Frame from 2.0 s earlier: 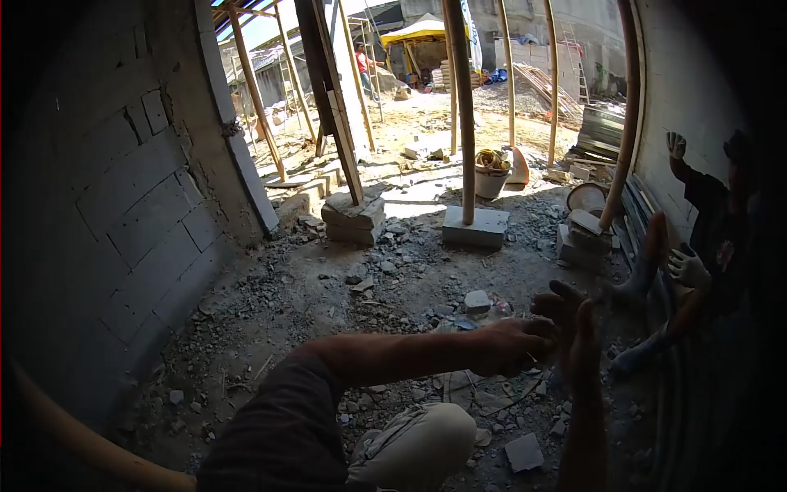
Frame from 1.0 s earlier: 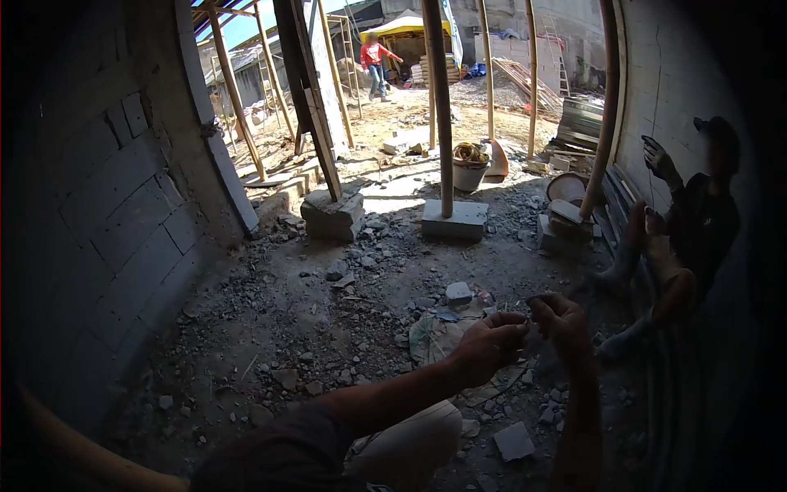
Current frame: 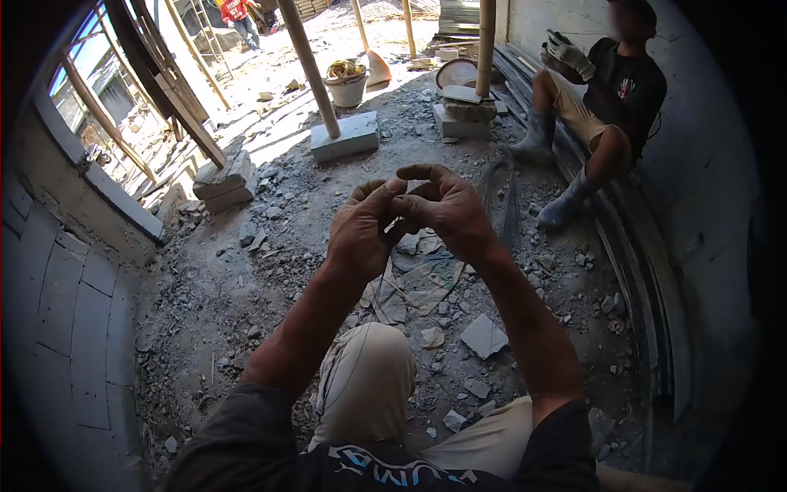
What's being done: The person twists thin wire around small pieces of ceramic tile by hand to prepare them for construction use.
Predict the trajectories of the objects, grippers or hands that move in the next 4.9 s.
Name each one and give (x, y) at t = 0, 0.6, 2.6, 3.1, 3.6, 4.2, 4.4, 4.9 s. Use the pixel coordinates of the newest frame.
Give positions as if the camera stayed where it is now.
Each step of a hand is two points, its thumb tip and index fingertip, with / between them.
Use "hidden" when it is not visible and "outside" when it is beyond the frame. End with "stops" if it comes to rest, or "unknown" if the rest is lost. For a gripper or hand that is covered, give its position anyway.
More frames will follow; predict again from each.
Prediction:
thin metal wire: (391, 246) (399, 245) hidden (152, 250) (178, 282) (214, 320) (211, 361) (287, 374)
left hand: (387, 184)/(392, 184) (401, 172)/(410, 175) (97, 185)/(116, 208) unknown
right hand: (402, 199)/(402, 180) (413, 196)/(419, 171) (468, 142)/(454, 150) (416, 243)/(407, 249) unknown

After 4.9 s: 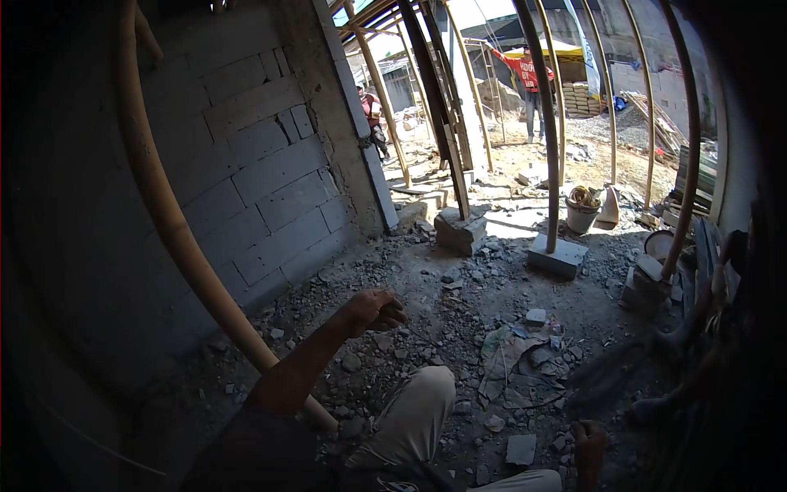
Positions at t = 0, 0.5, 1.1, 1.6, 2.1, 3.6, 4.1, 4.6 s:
thin metal wire: (424, 332) (383, 319) (479, 362) (475, 355) (482, 336) hidden (419, 278) (461, 367)
left hand: (390, 288)/(396, 306) (358, 271)/(372, 281) (449, 291)/(454, 314) (435, 274)/(434, 296) (430, 262)/(429, 284) unknown
right hand: (573, 430)/(574, 429) (528, 479)/(524, 477) (531, 432)/(534, 430) (525, 406)/(526, 407) (523, 380)/(529, 384) unknown

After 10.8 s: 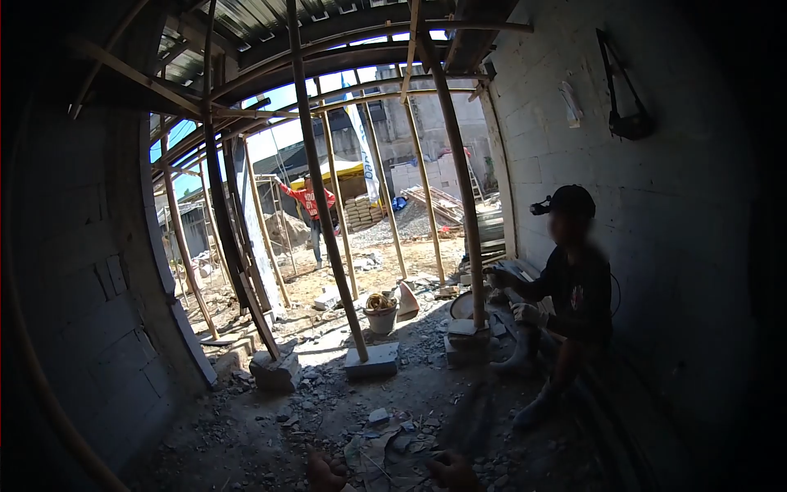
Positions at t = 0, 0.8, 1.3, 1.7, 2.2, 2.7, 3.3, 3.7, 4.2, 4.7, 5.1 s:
thin metal wire: (387, 465) (380, 476) (372, 465) (372, 470) (371, 477) (377, 473) (364, 460) (358, 469) (352, 467) stops
left hand: (304, 447)/(317, 462) (326, 445)/(339, 459) (315, 447)/(325, 461) (305, 445)/(318, 462) (308, 442)/(320, 459) (313, 439)/(327, 455) (311, 441)/(327, 458) (310, 435)/(324, 451) (299, 427)/(312, 439) (288, 431)/(305, 439) (295, 421)/(300, 433)
right hand: (420, 471)/(421, 476) outside (388, 485)/(387, 490) (388, 465)/(392, 469) (398, 460)/(399, 467) (402, 458)/(405, 460) (402, 462)/(408, 463) outside (381, 486)/(388, 485) (391, 482)/(397, 482) (433, 478)/(433, 483)

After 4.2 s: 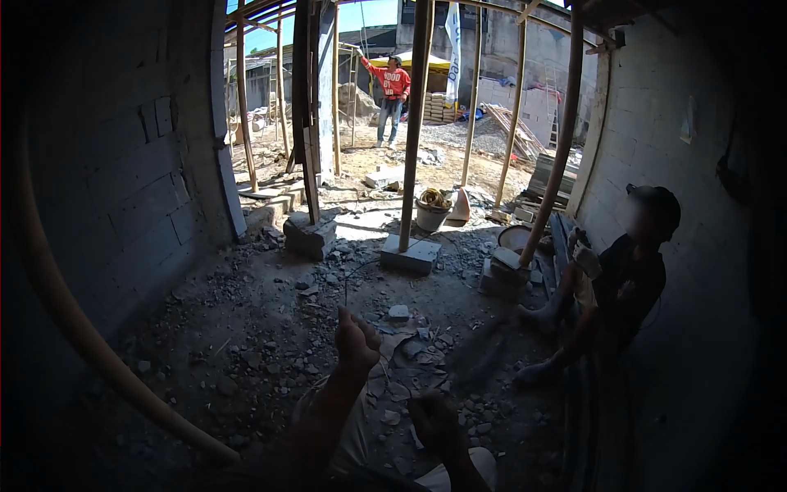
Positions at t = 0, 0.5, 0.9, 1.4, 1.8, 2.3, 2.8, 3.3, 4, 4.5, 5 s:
thin metal wire: (386, 371) (391, 366) (382, 363) (379, 364) (339, 363) (343, 372) (338, 378) (336, 376) (358, 385) (365, 383) (375, 412)
left hand: (340, 308)/(351, 326) (325, 310)/(343, 324) (334, 299)/(337, 315) (329, 295)/(331, 319) (287, 287)/(298, 305) (287, 284)/(297, 304) (264, 284)/(282, 306) (286, 290)/(298, 302) (312, 314)/(318, 320) (356, 312)/(358, 319) (365, 345)/(362, 344)
right hand: (413, 403)/(419, 403) (412, 396)/(416, 397) (447, 404)/(444, 408) (423, 408)/(426, 410) (402, 442)/(408, 440) (412, 453)/(406, 450) (419, 448)/(408, 445) (420, 461)/(409, 458) (426, 457)/(421, 458) (392, 459)/(390, 461) (402, 460)/(407, 462)

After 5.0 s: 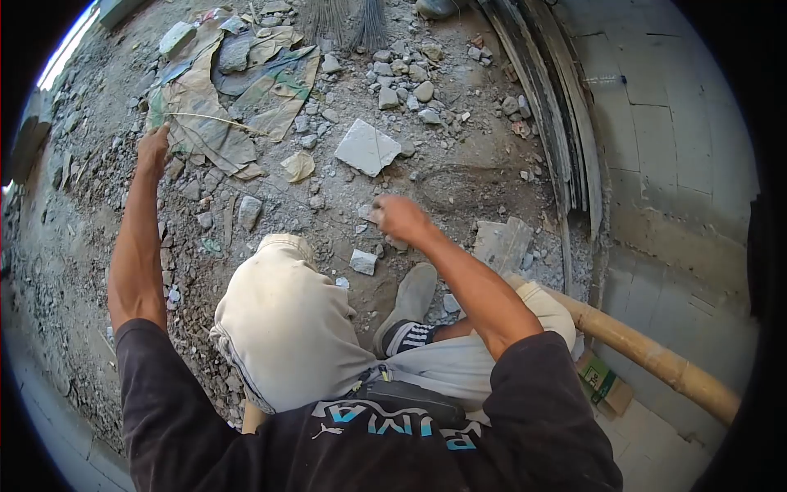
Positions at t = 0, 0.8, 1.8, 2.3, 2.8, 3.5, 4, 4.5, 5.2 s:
thin metal wire: (277, 187) (306, 208) (364, 209) (362, 203) (359, 207) (356, 210) (317, 217) (216, 203) (51, 128)
left hand: (167, 123)/(164, 127) (378, 210)/(371, 205) (364, 195)/(372, 195) (359, 193)/(361, 197) (356, 194)/(358, 202) (344, 189)/(347, 198) (238, 148)/(249, 153) (46, 161)/(62, 150) (72, 181)/(95, 173)
right hand: (378, 215)/(382, 210) (414, 203)/(420, 201) (375, 201)/(380, 191) (368, 203)/(375, 191) (364, 206)/(371, 193) (369, 206)/(371, 192) (393, 204)/(390, 196) (407, 195)/(411, 183) unknown

